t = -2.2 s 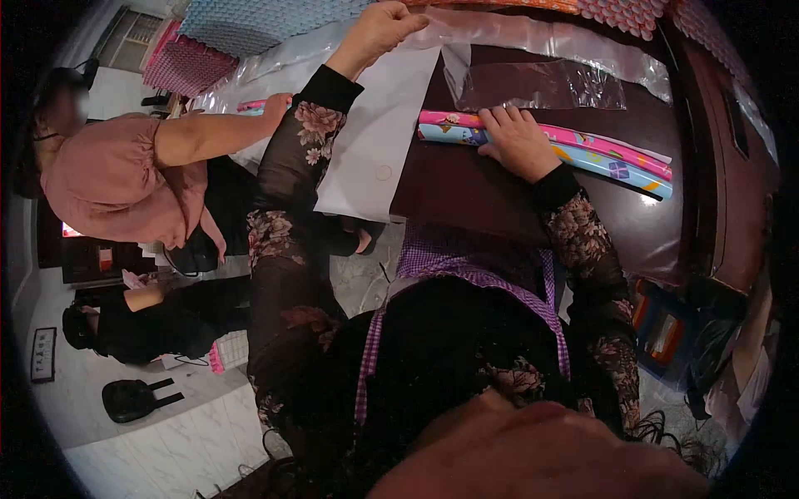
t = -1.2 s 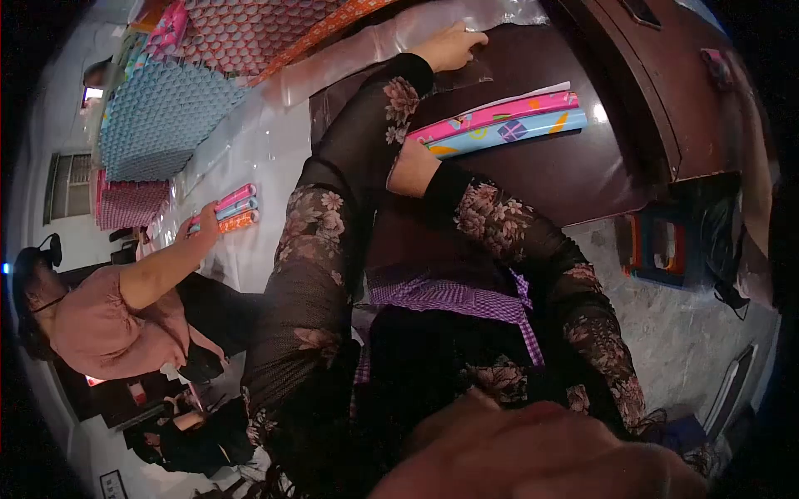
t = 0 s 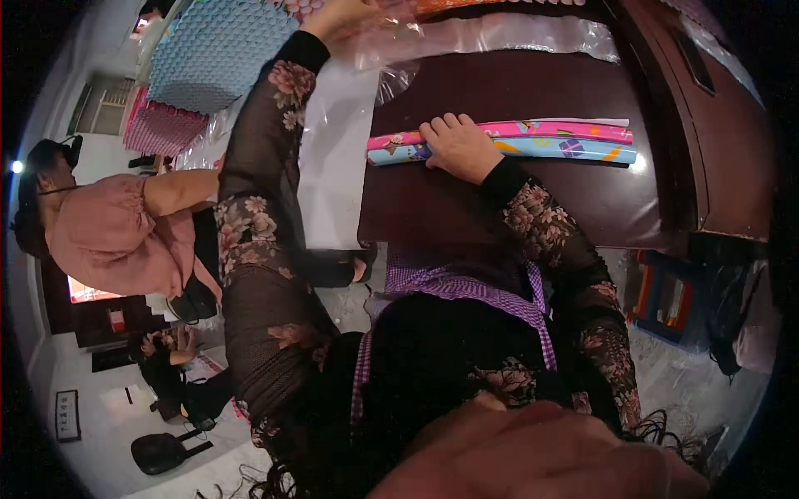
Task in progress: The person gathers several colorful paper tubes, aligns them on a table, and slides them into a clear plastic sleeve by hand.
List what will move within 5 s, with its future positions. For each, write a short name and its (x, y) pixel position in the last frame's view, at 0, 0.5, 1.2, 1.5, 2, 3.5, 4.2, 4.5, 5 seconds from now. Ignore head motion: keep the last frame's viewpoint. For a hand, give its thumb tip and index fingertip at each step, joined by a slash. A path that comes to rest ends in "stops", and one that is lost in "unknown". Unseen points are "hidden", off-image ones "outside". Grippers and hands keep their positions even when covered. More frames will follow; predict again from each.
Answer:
clear plastic sleeve: (381, 62) (365, 121) (348, 193) (333, 172) (311, 142) (323, 120) stops
left hand: (393, 7)/(385, 9) (304, 57)/(299, 60) (354, 124)/(345, 133) (179, 41)/(175, 46) (324, 100)/(323, 110) (366, 156)/(370, 130) (417, 155)/(412, 114) (406, 150)/(396, 117) (405, 151)/(401, 120)

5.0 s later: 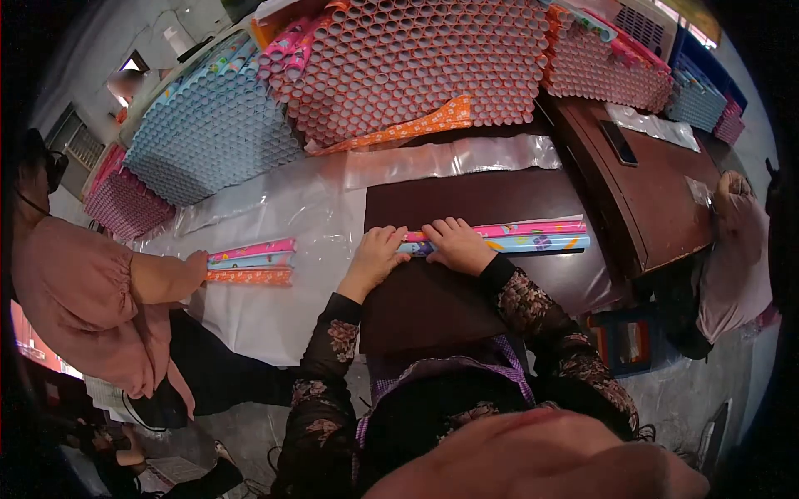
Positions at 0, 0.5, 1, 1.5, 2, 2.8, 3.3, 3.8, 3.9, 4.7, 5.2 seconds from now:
orange patterned paper tube: hidden hidden hidden hidden hidden hidden outside outside outside (531, 5) (599, 140)
right hand: (429, 258)/(427, 228) (442, 259)/(435, 226) (470, 289)/(459, 270) (537, 86)/(531, 73) outside outside outside outside outside (570, 41)/(582, 40) (639, 245)/(639, 221)

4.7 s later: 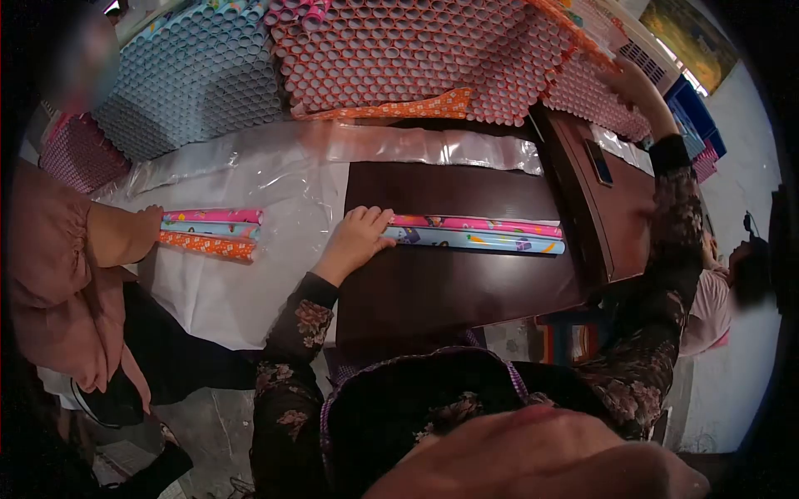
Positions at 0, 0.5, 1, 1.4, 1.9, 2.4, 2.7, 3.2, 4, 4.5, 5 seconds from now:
orange patterned paper tube: (571, 27) (596, 155) (478, 281) (467, 256) (459, 259) (452, 255) (447, 254) (464, 253) (459, 245) (461, 245) (464, 250)
left hand: (392, 243)/(390, 214) (389, 239)/(389, 213) (384, 240)/(384, 213) (382, 235)/(381, 213) (387, 251)/(385, 216) (388, 267)/(397, 219) (392, 260)/(396, 217) (393, 259)/(395, 219) (349, 204)/(348, 187) (344, 206)/(348, 190) (376, 227)/(370, 213)
right hand: (596, 70)/(605, 72) (617, 260)/(619, 239) (569, 322)/(561, 303) (552, 299)/(543, 274) (544, 279)/(532, 261) (538, 268)/(536, 254) (533, 266)/(538, 249) (436, 259)/(439, 208) (412, 255)/(407, 211) stops

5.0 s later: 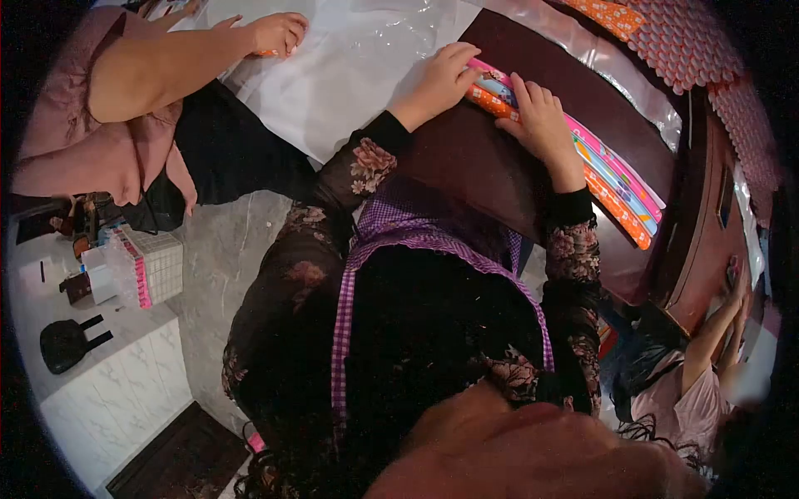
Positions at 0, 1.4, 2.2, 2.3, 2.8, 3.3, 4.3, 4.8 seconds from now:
clear plastic sleeve: (381, 37) (381, 37) (396, 49) (397, 44) (405, 51) (394, 54) (387, 53) (382, 34)
left hand: (479, 70)/(479, 54) (348, 139)/(352, 96) (384, 73)/(380, 77) (383, 66)/(380, 73) (392, 61)/(392, 61) (394, 43)/(386, 46) (476, 48)/(469, 46) outside
right hand: (501, 120)/(514, 75) (500, 120)/(511, 75) (502, 121)/(513, 75) (503, 123)/(512, 75) (503, 123)/(513, 77) (504, 121)/(516, 76) (498, 117)/(511, 74) (488, 109)/(498, 74)

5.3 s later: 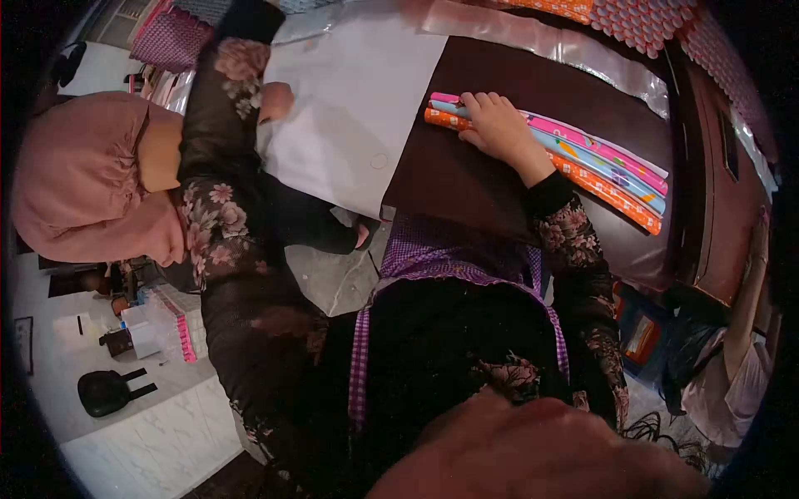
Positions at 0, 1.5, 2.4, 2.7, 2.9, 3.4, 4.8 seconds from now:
left hand: outside (424, 98)/(415, 104) (424, 98)/(421, 94) (424, 104)/(423, 99) (428, 107)/(430, 101) (425, 95)/(422, 98) (444, 101)/(445, 95)

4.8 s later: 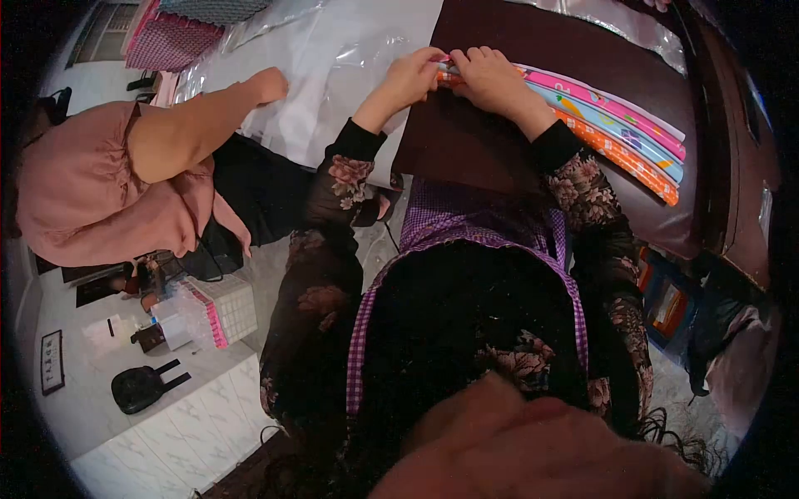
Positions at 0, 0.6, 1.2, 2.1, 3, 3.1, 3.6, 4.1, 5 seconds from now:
bunch of pink and blue paper tubes: (568, 96) (563, 95) (570, 96) (538, 89) (545, 97) (546, 97) (547, 97) (541, 95) (554, 104)
orange patterned paper tube: (562, 119) (557, 117) (563, 123) (529, 112) (536, 115) (537, 115) (538, 116) (532, 115) (545, 121)
clear plastic sleeve: (352, 65) (350, 67) (359, 73) (347, 80) (358, 79) (359, 75) (360, 73) (358, 65) (377, 74)
left hand: (437, 64)/(439, 59) (431, 93)/(440, 46) (447, 98)/(446, 62) (469, 105)/(461, 65) (333, 96)/(335, 97) (320, 74)/(324, 78) (391, 67)/(396, 23) (434, 96)/(447, 55) (484, 115)/(484, 66)
right hand: (456, 82)/(458, 59) (458, 86)/(459, 60) (496, 110)/(489, 55) (576, 139)/(572, 91) stops

